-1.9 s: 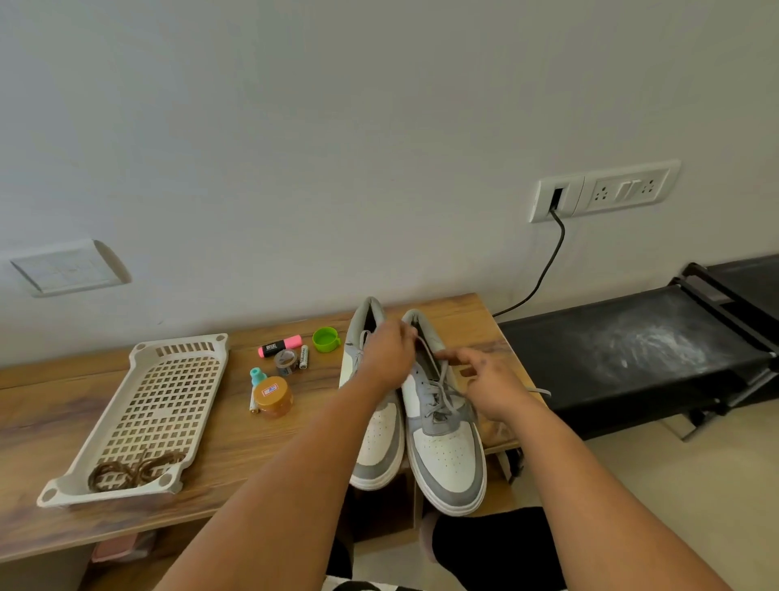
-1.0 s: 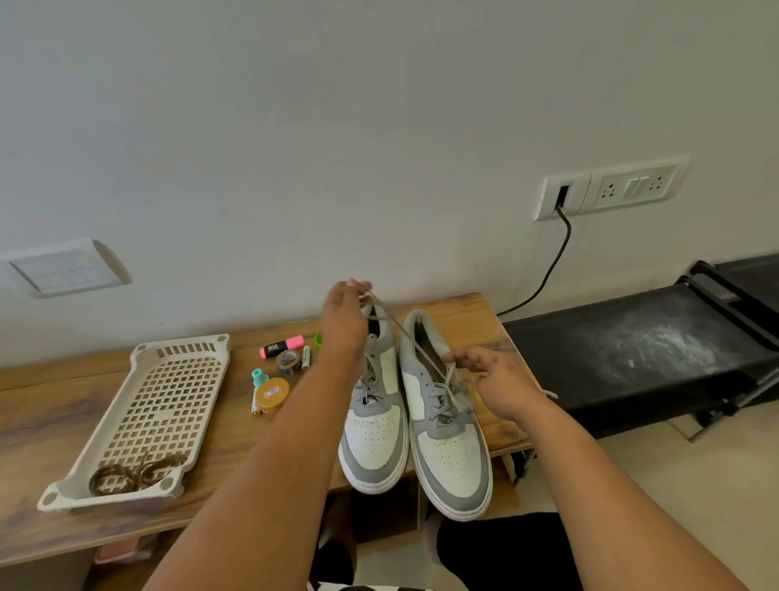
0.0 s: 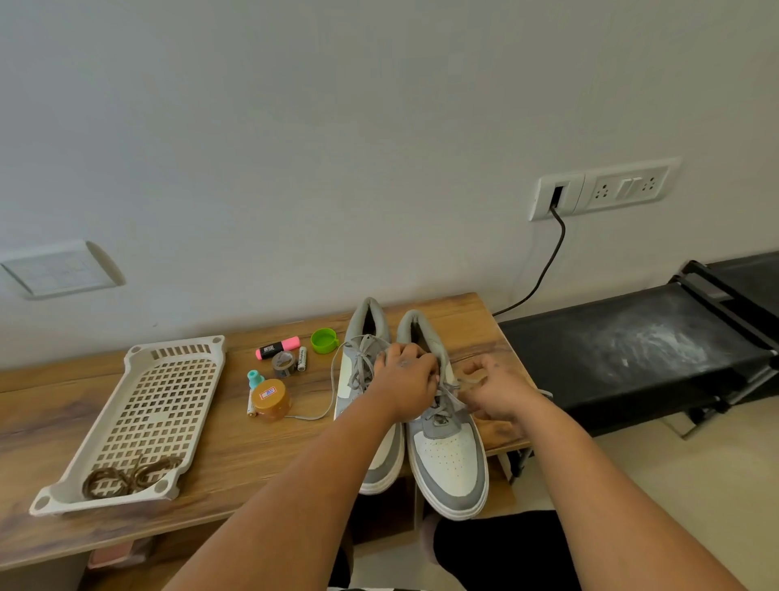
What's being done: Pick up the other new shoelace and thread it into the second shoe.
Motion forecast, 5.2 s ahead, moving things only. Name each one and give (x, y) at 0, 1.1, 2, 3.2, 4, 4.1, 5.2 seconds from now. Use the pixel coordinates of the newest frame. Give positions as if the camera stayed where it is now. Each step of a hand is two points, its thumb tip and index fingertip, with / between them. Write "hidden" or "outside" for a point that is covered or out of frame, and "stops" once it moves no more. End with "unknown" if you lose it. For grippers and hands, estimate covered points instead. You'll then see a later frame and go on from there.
left hand: (434, 371)/(432, 370) (431, 369)/(427, 372) (434, 369)/(434, 365) (434, 355)/(426, 375) (433, 367)/(434, 367) (435, 373)/(436, 372) (434, 375)/(430, 389)
right hand: (451, 394)/(461, 373) (449, 382)/(456, 375) (442, 395)/(446, 385) (449, 377)/(444, 391) (444, 383)/(445, 397) (446, 383)/(442, 393) (450, 383)/(443, 393)

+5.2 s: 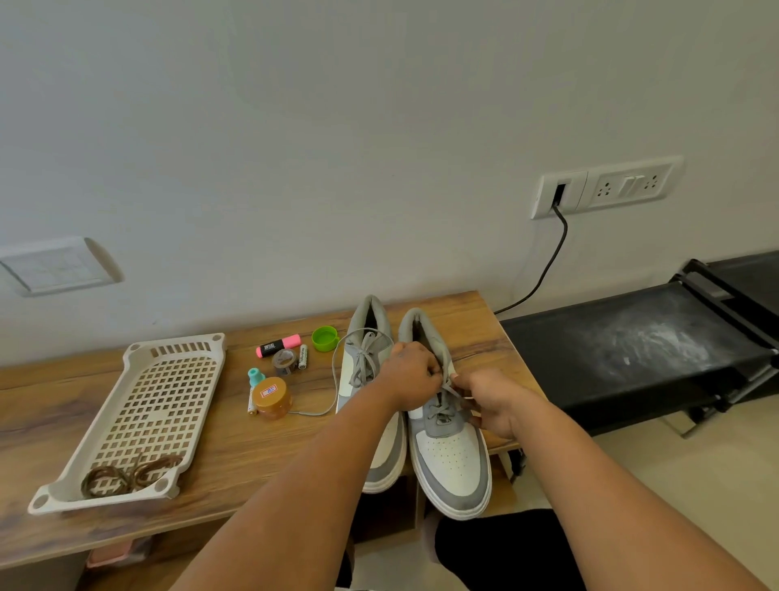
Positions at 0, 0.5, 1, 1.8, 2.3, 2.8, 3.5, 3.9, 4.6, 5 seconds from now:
grey shoelace: (447, 391) (446, 394) (445, 390) (428, 398) (430, 392) (414, 366) (434, 395) (434, 391) (432, 397) (442, 383)
left hand: (436, 373)/(432, 387) (436, 355)/(426, 372) (430, 336)/(420, 360) (407, 399)/(402, 415) (386, 378)/(387, 405) (304, 311)/(298, 335) (423, 379)/(426, 386) (395, 355)/(383, 379) (416, 354)/(418, 385) (404, 351)/(417, 373)
right hand: (452, 381)/(445, 391) (451, 376)/(454, 392) (463, 362)/(459, 351) (433, 399)/(414, 371) (448, 390)/(440, 373) (416, 364)/(408, 371) (417, 353)/(435, 380) (439, 349)/(453, 374) (424, 346)/(410, 368) (484, 324)/(471, 334)

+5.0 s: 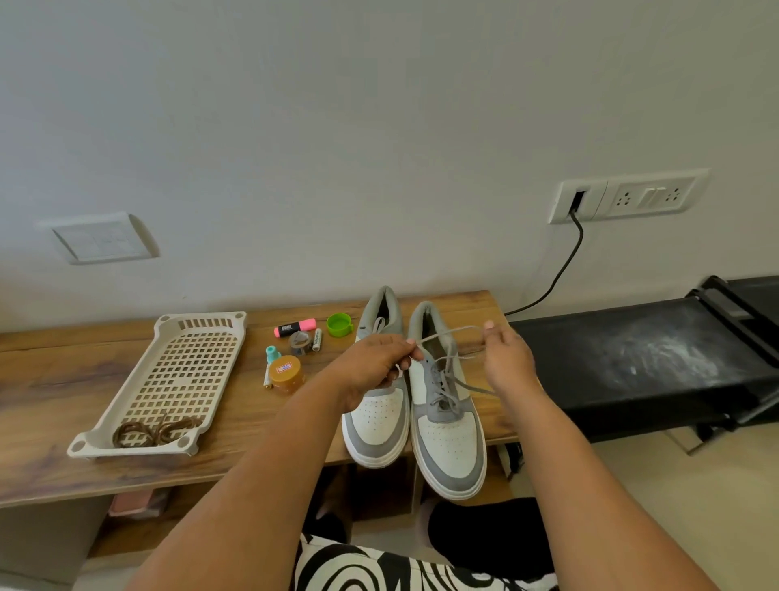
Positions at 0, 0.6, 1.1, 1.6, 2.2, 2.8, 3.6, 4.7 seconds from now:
grey shoelace: (447, 372) (444, 378) (445, 381) (429, 380) (439, 379) (434, 375) (439, 384) (437, 377)
left hand: (413, 338)/(423, 359) (437, 358)/(426, 357) (420, 356)/(425, 337) (403, 362)/(420, 351) (415, 367)/(423, 363) (401, 327)/(402, 332) (424, 360)/(416, 364) (418, 351)/(412, 340)
right hand: (491, 319)/(478, 329) (437, 338)/(421, 335) (455, 337)/(455, 345) (434, 345)/(425, 349) (434, 348)/(434, 339) (433, 360)/(426, 351) (430, 358)/(421, 352) (452, 330)/(455, 354)

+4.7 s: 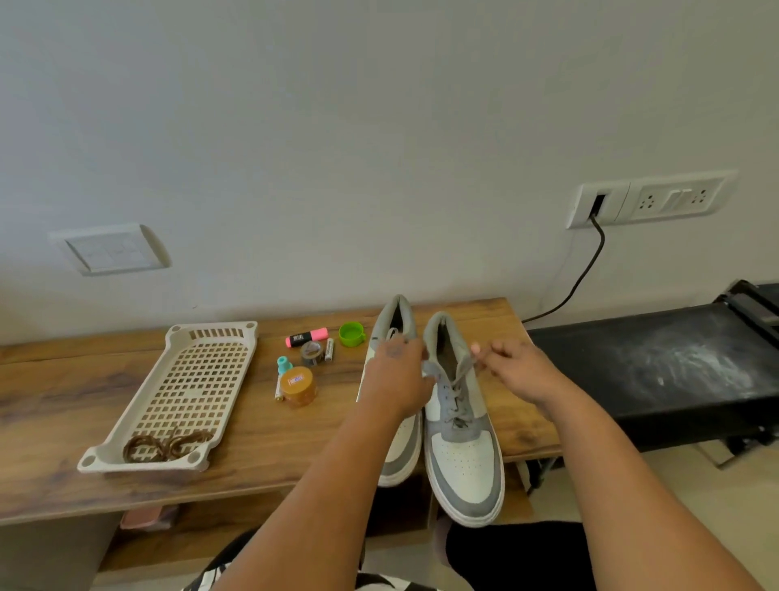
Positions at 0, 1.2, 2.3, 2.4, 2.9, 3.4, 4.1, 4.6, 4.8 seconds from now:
left hand: (436, 365)/(428, 353) (437, 344)/(419, 357) (445, 356)/(442, 360) (449, 359)/(448, 361) (455, 362)/(454, 363) (462, 364)/(457, 366) (455, 368)/(453, 378) (444, 368)/(455, 374) (441, 369)/(456, 371)
right hand: (471, 342)/(475, 368) (487, 333)/(473, 327) (467, 368)/(468, 360) (469, 370)/(474, 359) (468, 370)/(474, 358) (466, 367)/(472, 358) (516, 363)/(515, 360) (513, 368)/(522, 363) (473, 370)/(478, 372)

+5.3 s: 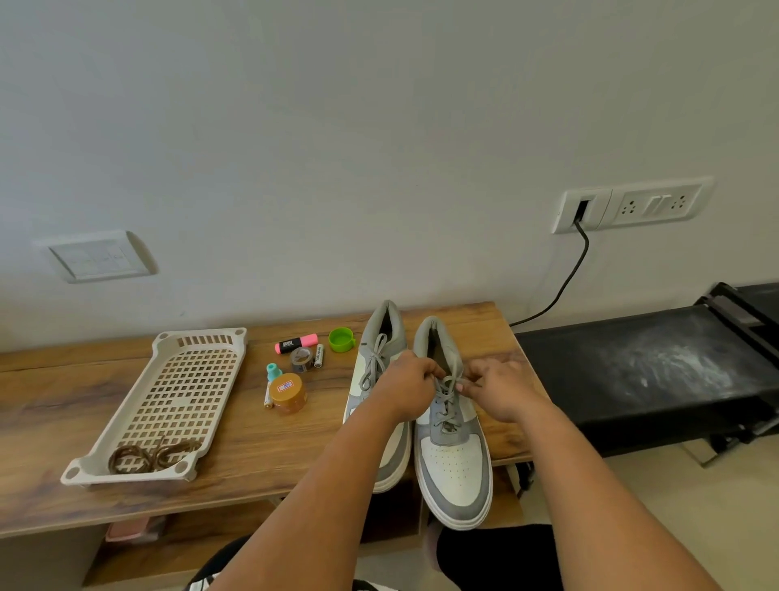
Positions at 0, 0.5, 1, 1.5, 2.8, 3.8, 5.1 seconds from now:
left hand: (427, 372)/(443, 372) (436, 372)/(439, 371) (433, 383)/(421, 369) (426, 377)/(418, 384) (424, 371)/(423, 390) (433, 374)/(449, 379) (453, 383)/(447, 396)
right hand: (454, 383)/(459, 385) (462, 372)/(468, 382) (457, 368)/(461, 370) (457, 382)/(460, 381) (476, 367)/(472, 383) (477, 357)/(480, 368) (572, 326)/(564, 335)

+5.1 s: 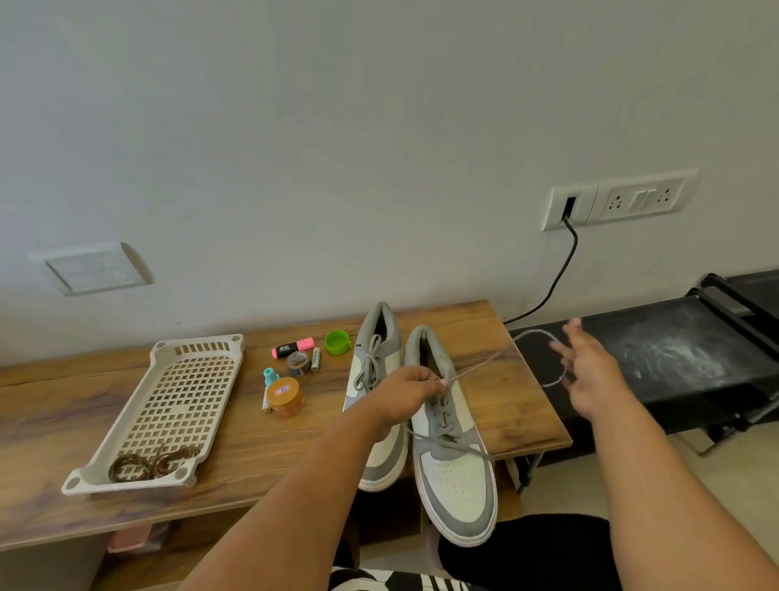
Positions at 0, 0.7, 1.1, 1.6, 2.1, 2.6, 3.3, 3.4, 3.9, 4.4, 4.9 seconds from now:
grey shoelace: (454, 390) (445, 411) (446, 404) (449, 409) (448, 412) (444, 412) (445, 409) (447, 408) (443, 401) (442, 403) (445, 423)
left hand: (447, 380)/(441, 393) (445, 378)/(447, 397) (446, 376)/(445, 394) (441, 377)/(438, 397) (438, 392)/(437, 391) (412, 417)/(403, 403) (428, 396)/(420, 399) (425, 394)/(416, 399) (425, 389)/(419, 401) (415, 391)/(416, 388) (415, 395)/(420, 402)
right hand: (562, 320)/(555, 329) (440, 395)/(445, 385) (468, 383)/(458, 397) (523, 342)/(518, 369) (460, 397)/(458, 382) (455, 409)/(457, 384) (458, 398)/(460, 395) (460, 395)/(461, 395) (458, 386)/(459, 387) (458, 390)/(465, 402) (429, 394)/(432, 398)

